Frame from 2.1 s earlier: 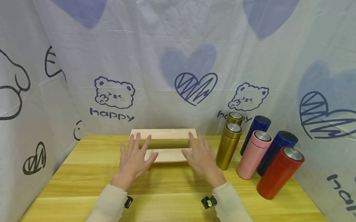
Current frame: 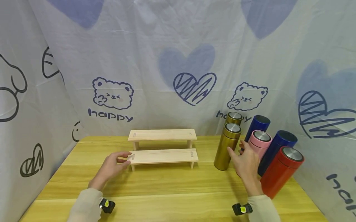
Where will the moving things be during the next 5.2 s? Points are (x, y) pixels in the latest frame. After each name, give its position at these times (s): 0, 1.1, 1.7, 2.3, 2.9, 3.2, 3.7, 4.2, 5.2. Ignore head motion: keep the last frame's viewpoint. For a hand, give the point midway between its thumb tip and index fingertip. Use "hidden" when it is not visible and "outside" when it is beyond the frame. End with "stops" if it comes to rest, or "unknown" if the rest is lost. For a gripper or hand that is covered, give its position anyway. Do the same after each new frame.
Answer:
gold thermos bottle: (227, 147) (227, 147) (227, 146) (224, 146) (221, 136) (221, 129) (213, 121) (205, 114) (178, 110)
right hand: (231, 142) (226, 143) (224, 144) (221, 143) (220, 134) (219, 128) (211, 119) (203, 112) (177, 108)

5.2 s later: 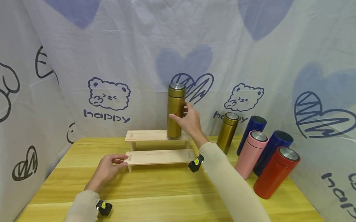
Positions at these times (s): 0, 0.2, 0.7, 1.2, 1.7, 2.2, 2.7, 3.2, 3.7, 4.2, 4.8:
gold thermos bottle: (176, 111) (173, 111) (167, 110) (159, 110) (149, 111) (142, 112) (140, 112) stops
right hand: (175, 109) (173, 109) (168, 108) (160, 107) (149, 109) (143, 110) (140, 110) (139, 110) (139, 110) (146, 110) (171, 122)

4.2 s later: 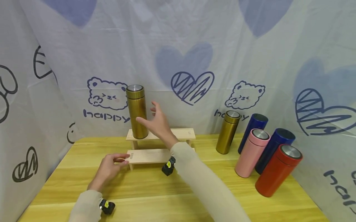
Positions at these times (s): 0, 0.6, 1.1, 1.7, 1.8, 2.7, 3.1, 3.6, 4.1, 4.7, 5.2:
red thermos bottle: (278, 170) (278, 170) (278, 170) (278, 170) (278, 170) (278, 170) (278, 170) (278, 170) (278, 171) (278, 169) (266, 158)
right hand: (146, 109) (172, 121) (199, 131) (229, 146) (233, 149) (280, 168) (285, 173) (280, 168) (278, 162) (279, 159) (263, 148)

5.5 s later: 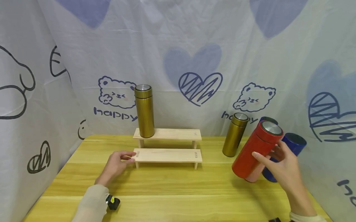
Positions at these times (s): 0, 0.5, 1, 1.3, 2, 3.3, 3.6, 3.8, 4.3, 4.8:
red thermos bottle: (256, 150) (234, 133) (219, 123) (206, 116) (180, 111) (173, 111) stops
right hand: (255, 142) (234, 126) (219, 117) (207, 109) (180, 103) (172, 104) (172, 104) (172, 104) (173, 103) (176, 103)

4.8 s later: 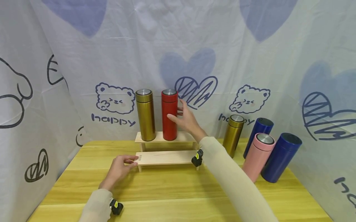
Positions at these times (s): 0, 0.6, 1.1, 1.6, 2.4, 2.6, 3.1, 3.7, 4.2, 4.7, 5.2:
right hand: (173, 107) (184, 107) (193, 114) (204, 124) (228, 137) (234, 142) (255, 150) (263, 157) (259, 158) (257, 158) (254, 158)

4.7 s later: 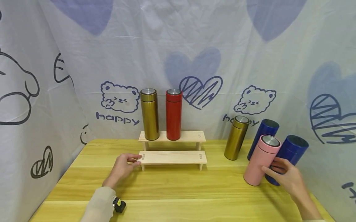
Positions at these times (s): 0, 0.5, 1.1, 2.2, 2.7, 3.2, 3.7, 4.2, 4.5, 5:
pink thermos bottle: (261, 160) (261, 161) (261, 161) (261, 161) (260, 158) (256, 154) (253, 148) (246, 142) (241, 138) (233, 133)
right hand: (261, 160) (258, 160) (256, 160) (255, 159) (255, 157) (252, 151) (249, 145) (243, 140) (238, 137) (230, 131)

